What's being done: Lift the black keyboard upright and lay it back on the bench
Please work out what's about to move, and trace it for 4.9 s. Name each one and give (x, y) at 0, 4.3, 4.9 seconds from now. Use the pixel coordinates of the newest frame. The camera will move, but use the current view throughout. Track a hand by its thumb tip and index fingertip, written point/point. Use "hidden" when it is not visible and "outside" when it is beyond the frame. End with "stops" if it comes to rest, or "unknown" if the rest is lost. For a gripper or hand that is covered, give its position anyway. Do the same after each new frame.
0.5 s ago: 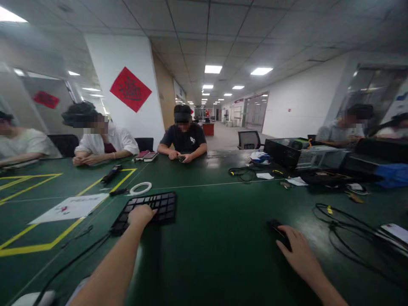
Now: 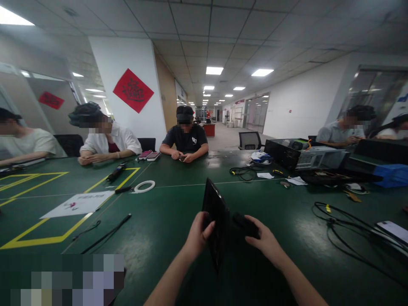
black grid-patterned keyboard: (215, 223) (236, 243) (237, 243)
left hand: (214, 220)/(212, 217) (217, 238)/(219, 236) (212, 234)/(211, 232)

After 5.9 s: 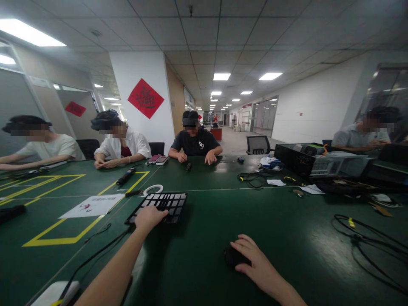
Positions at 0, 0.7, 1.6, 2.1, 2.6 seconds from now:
black grid-patterned keyboard: (202, 234) (156, 212) stops
small black mouse-like device: (236, 257) (245, 247) (322, 239) stops
right hand: (239, 266)/(230, 243) (247, 253)/(242, 232) (325, 240)/(332, 233) unknown

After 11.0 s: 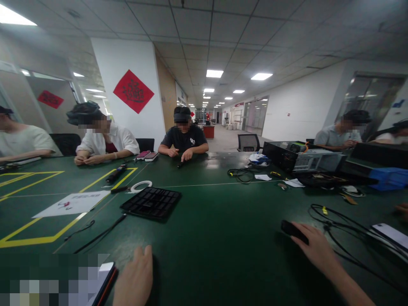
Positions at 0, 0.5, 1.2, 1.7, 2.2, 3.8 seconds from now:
black grid-patterned keyboard: (152, 203) (152, 203) (152, 203) (159, 200) (165, 197) (237, 250)
small black mouse-like device: (294, 231) (302, 238) (252, 225) (236, 235) (235, 234) hidden
left hand: (142, 261)/(149, 255) (135, 273)/(148, 261) (149, 214)/(150, 216) unknown
right hand: (294, 235)/(291, 223) (302, 241)/(306, 230) (252, 229)/(253, 219) (236, 240)/(237, 226) (236, 240)/(236, 225) (239, 243)/(232, 232)

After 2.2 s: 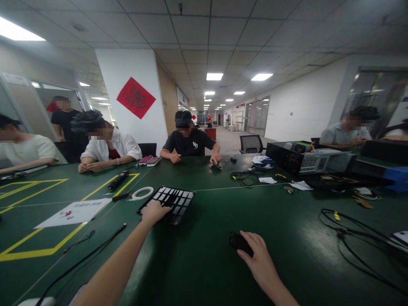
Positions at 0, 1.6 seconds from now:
black grid-patterned keyboard: (167, 204) (243, 263)
left hand: (169, 207)/(165, 209) (204, 240)/(203, 244)
right hand: (242, 250)/(242, 233) (245, 255)/(237, 242)

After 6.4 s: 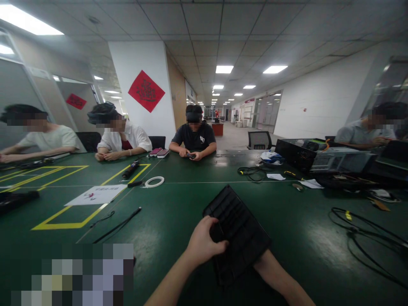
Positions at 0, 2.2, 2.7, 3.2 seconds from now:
black grid-patterned keyboard: (236, 233) (156, 197) (156, 196) (161, 198)
left hand: (222, 241)/(218, 222) (154, 206)/(154, 200) (164, 191)/(157, 194) (163, 201)/(159, 201)

